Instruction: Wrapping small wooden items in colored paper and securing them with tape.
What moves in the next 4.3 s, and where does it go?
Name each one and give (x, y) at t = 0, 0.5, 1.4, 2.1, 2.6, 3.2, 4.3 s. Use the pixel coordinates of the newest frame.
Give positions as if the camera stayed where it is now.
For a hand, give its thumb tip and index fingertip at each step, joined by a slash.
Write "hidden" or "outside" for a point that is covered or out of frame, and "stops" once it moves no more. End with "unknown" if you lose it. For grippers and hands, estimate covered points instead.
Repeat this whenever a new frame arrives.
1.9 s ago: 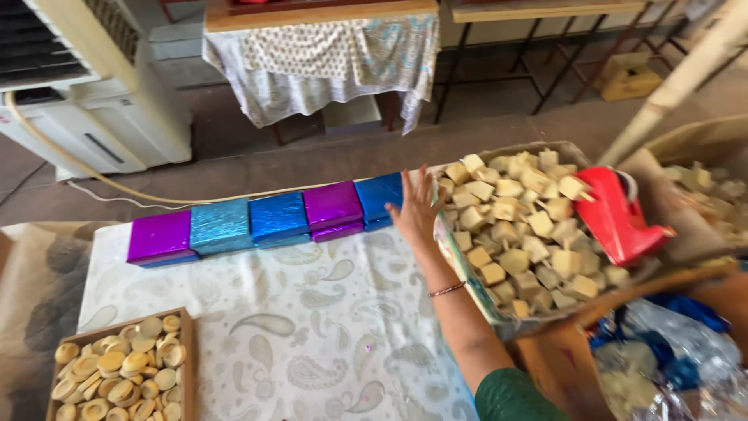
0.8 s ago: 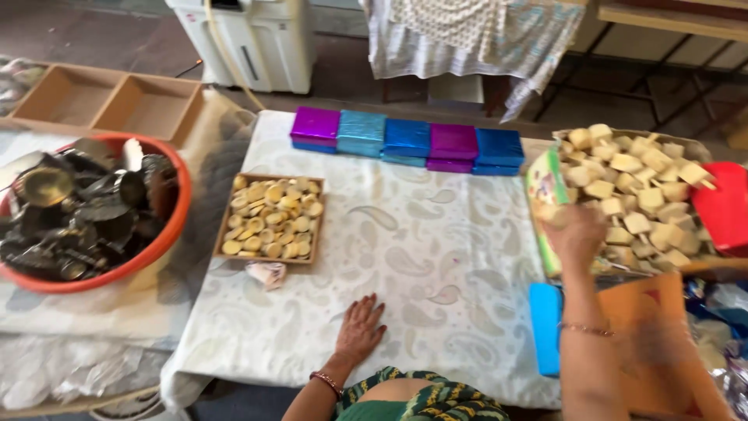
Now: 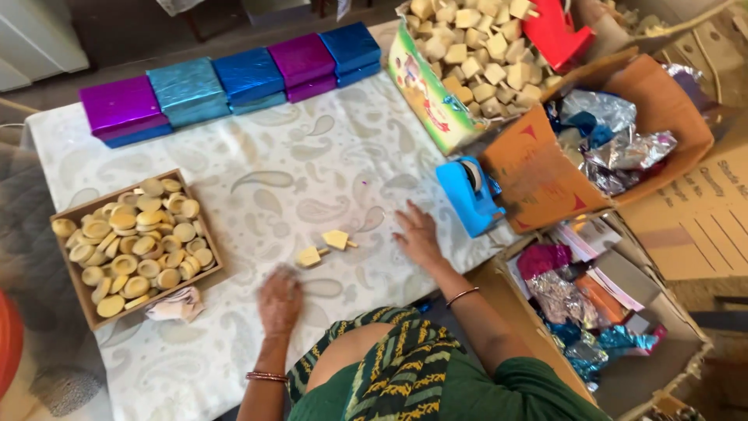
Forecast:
wooden spinning top: (310, 256) (310, 256) hidden (327, 250) (317, 251) (304, 252) (335, 272)
small white cloth: (175, 305) (229, 275) (311, 265) (321, 248) (301, 260) (302, 255) (341, 260)
left hand: (298, 281)/(290, 266) (244, 274)/(229, 273) (327, 274)/(296, 233) (333, 259)/(330, 244) (330, 261)/(321, 245) (318, 253)/(306, 241) (326, 273)/(335, 260)
right hand: (393, 236)/(397, 213) (396, 237)/(394, 228) (329, 267)/(317, 259) (327, 257)/(324, 237) (314, 270)/(304, 254) (315, 265)/(309, 245) (326, 238)/(322, 249)

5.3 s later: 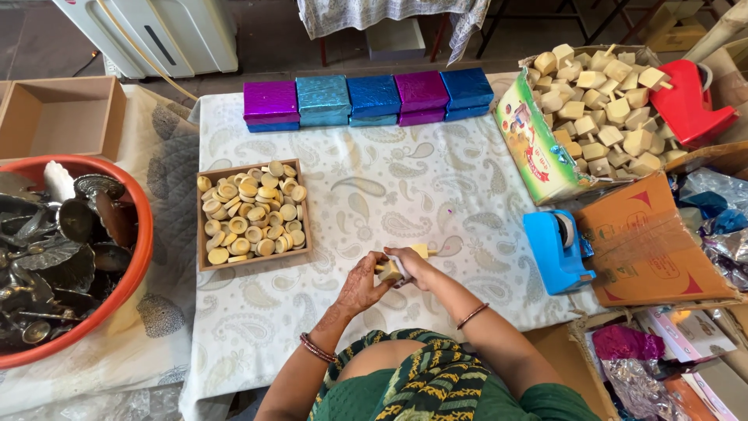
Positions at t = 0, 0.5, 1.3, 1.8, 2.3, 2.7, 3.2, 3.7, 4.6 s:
wooden spinning top: (388, 270) (379, 271) (368, 272) (374, 275) (373, 268) (380, 271) (391, 276) hidden hidden
small white cloth: (400, 268) (370, 259) (371, 257) (376, 260) (385, 258) (372, 258) (400, 273) (374, 255) (374, 258)
left hand: (394, 281)/(383, 259) (378, 268)/(379, 261) (377, 271)/(370, 259) (381, 278)/(371, 266) (379, 269)/(375, 263) (374, 266)/(379, 267) (386, 286)/(385, 265) (371, 263)/(377, 271) (375, 267)/(377, 265)
right hand: (387, 248)/(381, 260) (370, 271)/(367, 258) (370, 265)/(372, 249) (379, 261)/(378, 256) (375, 257)/(379, 255) (372, 268)/(369, 258) (383, 253)/(381, 265) (370, 267)/(371, 257) (374, 268)/(371, 260)

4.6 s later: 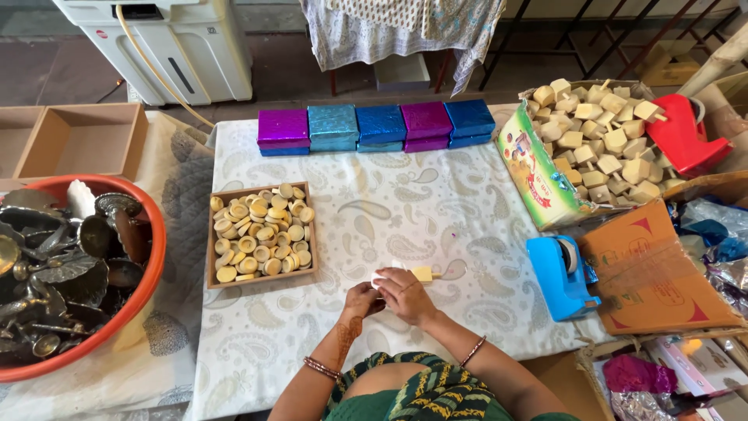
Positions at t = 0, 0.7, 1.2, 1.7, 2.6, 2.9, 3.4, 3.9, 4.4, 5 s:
wooden spinning top: hidden hidden (380, 279) (389, 282) (404, 288) (403, 283) (402, 272) (398, 269) hidden hidden
small white cloth: (379, 280) hidden hidden (372, 271) (415, 275) (410, 269) (420, 275) (408, 273) (384, 290) (400, 273)
left hand: (380, 289)/(382, 287) (386, 288)/(382, 280) (385, 289)/(380, 268) (371, 283)/(378, 284) (406, 286)/(407, 284) (402, 281)/(407, 281) (410, 282)/(392, 268) (403, 280)/(404, 270) (381, 280)/(393, 283) (375, 270)/(383, 263)
right hand: (379, 290)/(376, 282) (376, 271)/(388, 274) (384, 258)/(388, 262) (368, 286)/(369, 270) (414, 280)/(415, 275) (407, 278)/(405, 267) (417, 249)/(404, 264) (413, 266)/(405, 248) (380, 272)/(374, 270) (392, 295)/(381, 280)

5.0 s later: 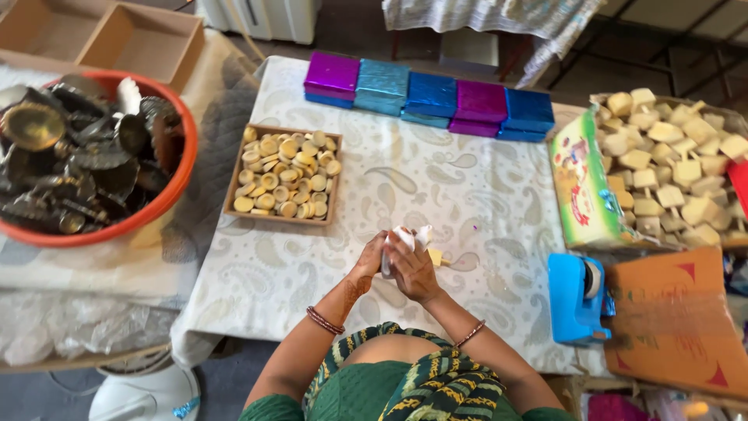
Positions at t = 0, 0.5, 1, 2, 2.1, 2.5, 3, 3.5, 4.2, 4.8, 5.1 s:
wooden spinning top: (435, 256) (435, 256) (424, 262) (403, 271) (402, 271) (399, 266) (395, 259) hidden hidden hidden hidden
small white cloth: (407, 242) (412, 233) (412, 243) (410, 259) (409, 260) (413, 247) (416, 251) (391, 243) (399, 251) (405, 254) (408, 256)
left hand: (384, 235)/(395, 231) (394, 243)/(398, 234) (396, 256)/(399, 231) (403, 255)/(411, 256) (402, 255)/(410, 259) (395, 258)/(401, 249) (394, 272)/(395, 250) (382, 265)/(380, 240) (386, 266)/(382, 242) (394, 268)/(395, 233) (391, 271)/(400, 244)
right hand: (393, 261)/(386, 243) (386, 254)/(387, 232) (425, 242)/(427, 236) (410, 241)/(407, 240) (411, 240)/(406, 237) (389, 274)/(386, 252) (416, 236)/(418, 227) (382, 250)/(385, 234) (393, 260)/(389, 243) (398, 263)/(403, 250) (453, 253)/(458, 249)

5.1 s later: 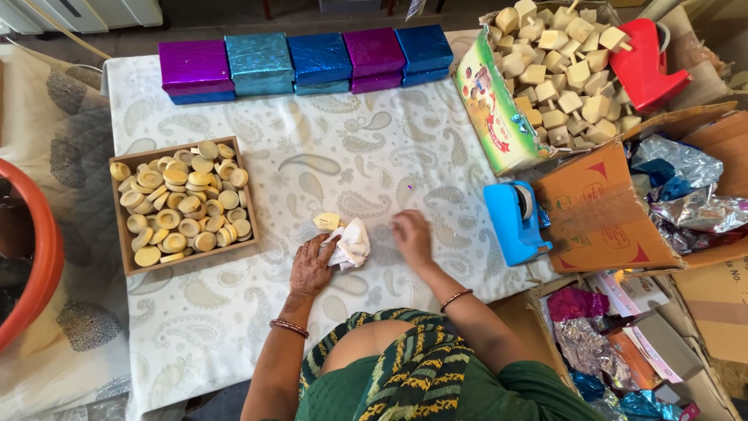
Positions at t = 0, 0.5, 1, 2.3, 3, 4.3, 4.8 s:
right hand: (391, 226)/(395, 220) (408, 223)/(410, 220) (412, 219)/(414, 216) (413, 187)/(414, 184) (409, 193)/(414, 192) (453, 236)/(457, 235) (452, 232)/(452, 231)

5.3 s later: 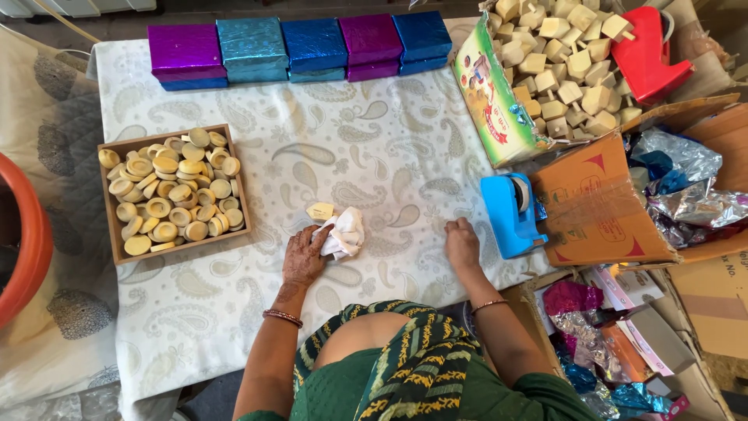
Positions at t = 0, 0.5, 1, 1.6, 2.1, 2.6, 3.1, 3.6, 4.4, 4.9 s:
small white cloth: (344, 234) (348, 239) (344, 247) (351, 249) (353, 252) (372, 262) (372, 262) (372, 262) (385, 244) (377, 247)
left hand: (333, 256)/(330, 225) (333, 233)/(329, 216) (330, 223)/(336, 225) (334, 223)/(333, 220) (332, 228)/(342, 219) (346, 230)/(351, 213) (352, 230)/(354, 218) (366, 230)/(369, 223) (390, 261)/(395, 251) (334, 243)/(307, 199)
right hand: (451, 230)/(450, 226) (373, 215)/(371, 212) (342, 225)/(341, 220) (340, 230)/(338, 224) (352, 228)/(349, 222) (362, 223)/(357, 218) (361, 236)/(357, 225) (379, 237)/(377, 220) (507, 359)/(487, 343) (401, 286)/(403, 280)

